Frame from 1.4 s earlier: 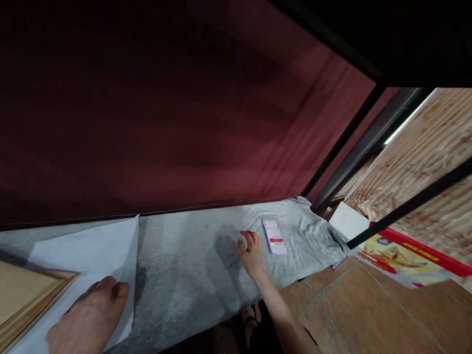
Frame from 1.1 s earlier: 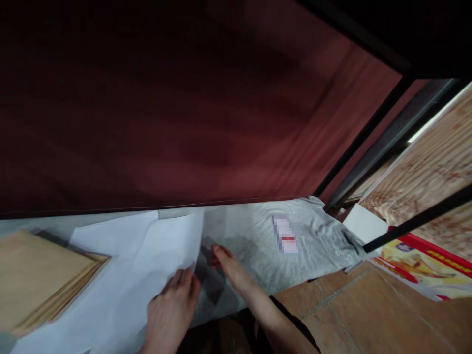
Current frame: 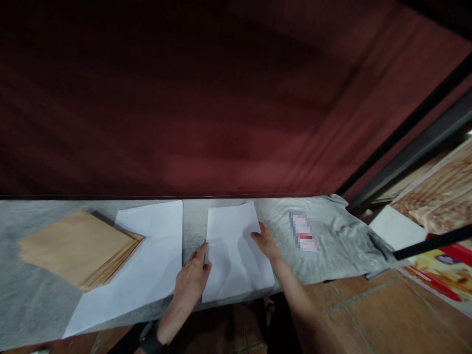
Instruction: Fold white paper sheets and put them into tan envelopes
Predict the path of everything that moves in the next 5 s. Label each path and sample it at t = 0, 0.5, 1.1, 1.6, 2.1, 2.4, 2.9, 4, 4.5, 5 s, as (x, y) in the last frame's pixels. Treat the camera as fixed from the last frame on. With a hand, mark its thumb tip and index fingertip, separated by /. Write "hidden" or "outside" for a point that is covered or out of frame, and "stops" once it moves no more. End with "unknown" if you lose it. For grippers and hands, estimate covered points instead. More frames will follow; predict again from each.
white paper sheet: (236, 250) (234, 245) (235, 246) (236, 244) (233, 247) (235, 245) (235, 246) (238, 242) (235, 237) (234, 235)
left hand: (204, 266)/(205, 247) (229, 247)/(228, 232) (222, 253)/(218, 238) (239, 242)/(239, 229) (221, 237)/(218, 224) (235, 291)/(241, 266) (216, 289)/(234, 271) (214, 259)/(215, 258) (212, 244)/(210, 253) (212, 238)/(210, 247)
right hand: (255, 235)/(252, 224) (234, 243)/(234, 229) (248, 245)/(253, 230) (242, 255)/(245, 238) (244, 258)/(252, 240) (251, 261)/(254, 243) (261, 296)/(253, 256) (265, 250)/(260, 253) (259, 236)/(260, 239) (257, 232)/(261, 234)

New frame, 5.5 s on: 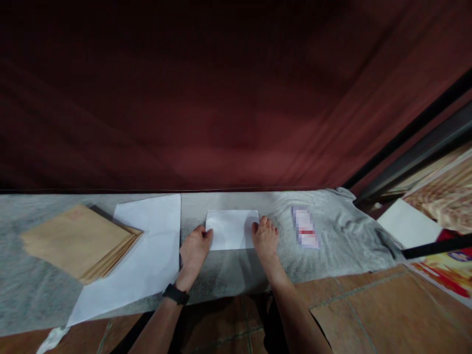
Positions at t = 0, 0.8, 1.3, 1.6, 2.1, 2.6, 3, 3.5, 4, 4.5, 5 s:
left hand: (210, 231)/(206, 235) (226, 230)/(222, 220) (228, 234)/(220, 220) (217, 234)/(210, 220) (231, 236)/(232, 222) (216, 234)/(211, 220) (223, 236)/(219, 219) (232, 240)/(228, 226) (237, 237)/(237, 223) (218, 235)/(212, 221) (214, 235)/(206, 223)
right hand: (258, 224)/(262, 223) (232, 236)/(234, 221) (242, 232)/(246, 218) (253, 231)/(258, 218) (232, 228)/(235, 217) (252, 229)/(258, 216) (256, 231)/(260, 220) (258, 230)/(257, 229) (244, 227)/(242, 217) (245, 231)/(250, 217) (246, 231)/(252, 217)

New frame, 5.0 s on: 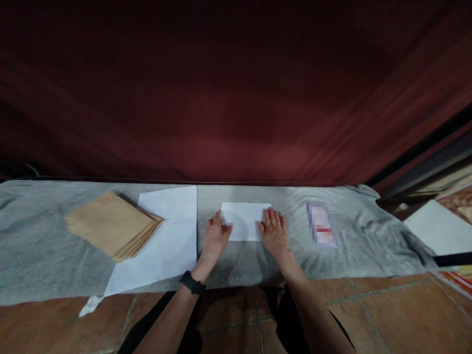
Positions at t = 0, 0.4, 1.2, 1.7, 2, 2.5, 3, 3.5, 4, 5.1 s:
white paper sheet: (246, 221) (246, 221) (246, 202) (252, 225) (248, 230) stops
left hand: (228, 225)/(220, 214) (225, 226)/(219, 222) (231, 215)/(232, 214) (235, 232)/(233, 217) (226, 234)/(225, 213) (238, 227)/(235, 210) (245, 232)/(239, 217) (238, 231)/(232, 216) (250, 237)/(247, 221) (253, 239)/(251, 220)
right hand: (260, 224)/(266, 211) (247, 234)/(252, 216) (263, 218)/(256, 212) (279, 224)/(280, 219) (279, 228)/(278, 219) (248, 235)/(248, 220) (257, 229)/(258, 216) (266, 227)/(269, 213) (267, 227)/(270, 214) (261, 231)/(264, 216)

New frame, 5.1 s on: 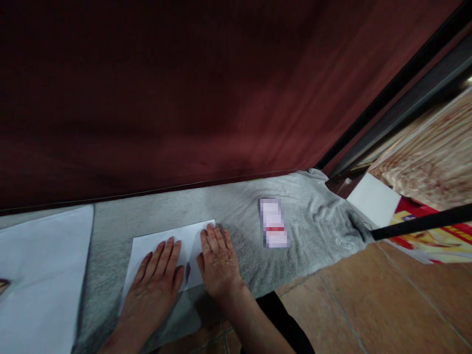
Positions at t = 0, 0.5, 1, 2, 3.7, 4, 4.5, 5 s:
white paper sheet: (177, 261) (175, 261) (178, 258) (180, 259) (176, 264) (174, 265) (173, 268) (172, 269)
left hand: (182, 273)/(180, 244) (175, 273)/(176, 244) (168, 269)/(165, 242) (182, 269)/(179, 246) (140, 271)/(134, 253) (129, 282)/(128, 249) (180, 330)/(175, 291) (154, 346)/(142, 309)
right hand: (197, 256)/(202, 232) (187, 261)/(192, 237) (198, 249)/(208, 226) (205, 248)/(208, 228) (178, 288)/(177, 261) (164, 306)/(162, 274) (180, 304)/(176, 277) (201, 312)/(207, 278)

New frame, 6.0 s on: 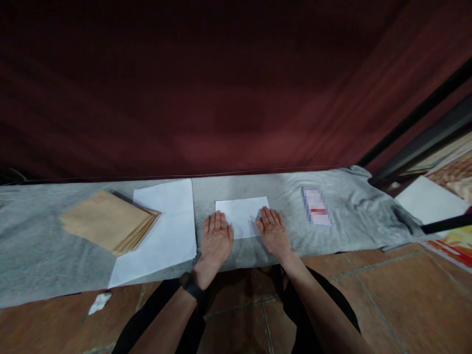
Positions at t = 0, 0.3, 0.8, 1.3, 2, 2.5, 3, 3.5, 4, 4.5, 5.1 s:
white paper sheet: (243, 217) (244, 217) (244, 216) (244, 217) (243, 215) (237, 208) (237, 221) (245, 223) (242, 224) stops
left hand: (228, 227)/(222, 215) (243, 222)/(244, 208) (238, 216)/(234, 203) (231, 216)/(222, 204) (238, 218)/(232, 205) (239, 213)/(237, 207) (226, 215)/(236, 217) (226, 221)/(223, 213) (235, 226)/(235, 209) (235, 238)/(229, 221) (241, 249)/(240, 228)
right hand: (259, 221)/(262, 210) (248, 219)/(247, 208) (250, 214)/(253, 203) (262, 214)/(268, 203) (268, 213)/(266, 212) (244, 237)/(236, 227) unknown

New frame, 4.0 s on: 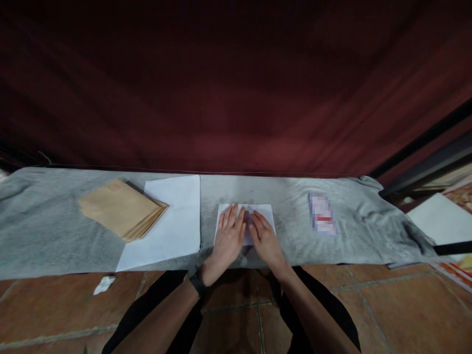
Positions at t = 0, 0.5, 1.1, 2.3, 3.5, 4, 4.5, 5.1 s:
white paper sheet: (246, 224) (245, 224) (245, 224) (245, 224) (248, 227) (254, 227) (258, 224) (244, 228)
left hand: (239, 225)/(240, 208) (238, 237)/(233, 219) (243, 249)/(244, 228) (235, 222)/(231, 207) (226, 228)/(219, 215) (239, 223)/(236, 215) (239, 227)/(236, 223) (233, 239)/(227, 237)
right hand: (254, 226)/(252, 214) (252, 237)/(255, 220) (256, 241)/(256, 223) (257, 222)/(260, 210) (251, 248)/(255, 229) (254, 242)/(252, 221) (268, 221)/(265, 220) (265, 257)/(248, 241)

